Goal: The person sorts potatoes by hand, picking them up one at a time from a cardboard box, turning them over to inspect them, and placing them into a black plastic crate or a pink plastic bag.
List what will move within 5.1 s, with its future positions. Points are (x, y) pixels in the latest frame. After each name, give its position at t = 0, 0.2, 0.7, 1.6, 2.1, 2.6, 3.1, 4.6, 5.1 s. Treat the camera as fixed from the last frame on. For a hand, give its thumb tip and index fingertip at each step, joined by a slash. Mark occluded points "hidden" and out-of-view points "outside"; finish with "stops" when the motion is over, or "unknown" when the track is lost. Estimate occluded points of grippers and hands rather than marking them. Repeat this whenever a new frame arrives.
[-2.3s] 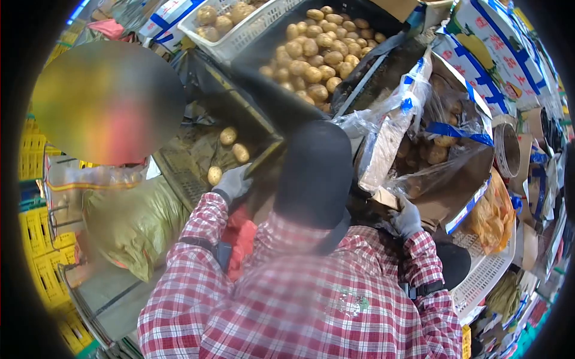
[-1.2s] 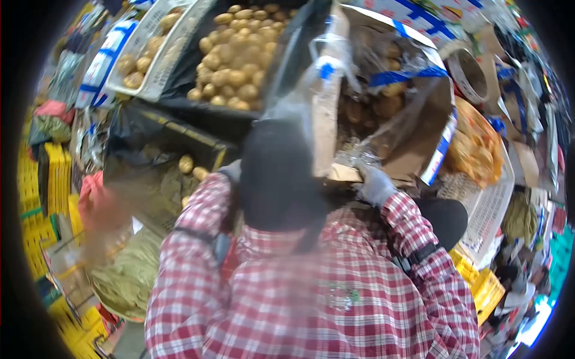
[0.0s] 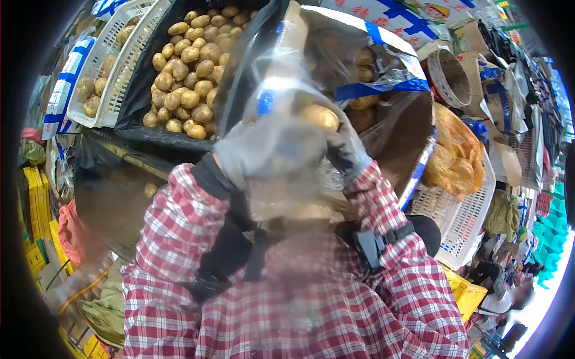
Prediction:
large oval potato: (319, 118) (356, 148) (389, 169) (378, 171) (388, 165) (123, 142) hidden hidden hidden
left hand: (312, 134)/(318, 133) (342, 119)/(346, 101) (380, 157)/(379, 149) (376, 162)/(372, 140) (388, 190)/(398, 142) (131, 147)/(124, 127) (158, 208)/(156, 203) (371, 147)/(365, 143) (363, 152)/(363, 146)
right hand: (318, 126)/(320, 104) (359, 164)/(365, 124) (390, 192)/(394, 137) (367, 194)/(385, 138) (395, 169)/(388, 135) (347, 163)/(345, 150) (308, 158)/(299, 138) (365, 212)/(388, 151) (357, 199)/(386, 160)

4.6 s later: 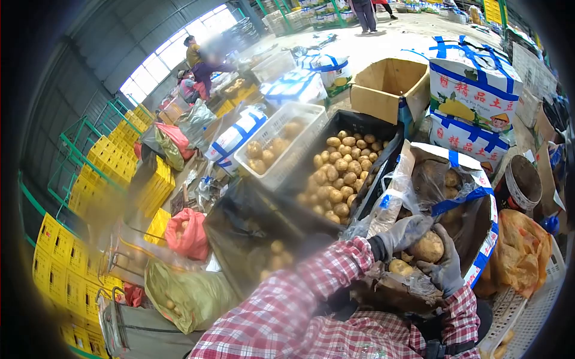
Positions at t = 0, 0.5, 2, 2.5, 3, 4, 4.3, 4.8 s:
left hand: (429, 229)/(429, 230) (426, 234)/(429, 233) (430, 228)/(431, 237) (425, 225)/(424, 229) (423, 231)/(424, 233) (432, 239)/(432, 236) (435, 239)/(435, 227) (437, 245)/(434, 226)
right hand: (417, 264)/(437, 228) (414, 255)/(433, 231) (431, 241)/(432, 229) (412, 262)/(434, 227) (433, 239)/(435, 229) (415, 256)/(433, 235) (433, 242)/(439, 230) (447, 232)/(431, 231)

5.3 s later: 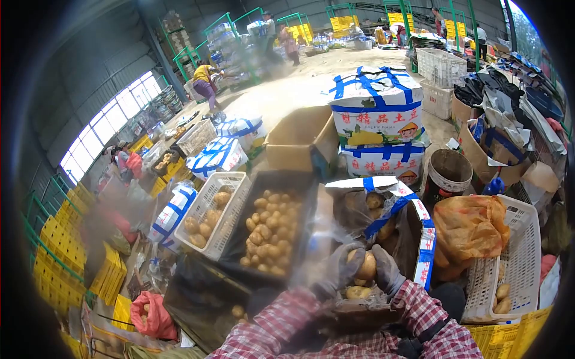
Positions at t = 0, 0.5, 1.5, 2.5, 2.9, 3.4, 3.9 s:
large round potato: (363, 265) (360, 262) (238, 337) hidden hidden hidden hidden
left hand: (362, 256)/(359, 248) (356, 259)/(358, 249) (235, 319)/(233, 318) (374, 260)/(375, 245) (359, 260)/(360, 250) (359, 263)/(360, 255) (360, 256)/(360, 250)
right hand: (365, 257)/(364, 250) (376, 247)/(364, 248) (359, 305)/(358, 302) (368, 269)/(374, 247) (368, 259)/(373, 247) (362, 277)/(368, 247) (378, 246)/(375, 248)

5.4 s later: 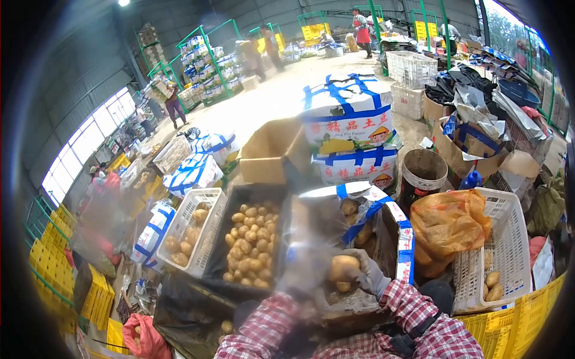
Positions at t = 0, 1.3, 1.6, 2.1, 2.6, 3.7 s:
right hand: (345, 272)/(346, 251) (341, 281)/(341, 248) (343, 284)/(341, 249) (345, 284)/(342, 249) (341, 278)/(341, 246) (345, 268)/(344, 252)

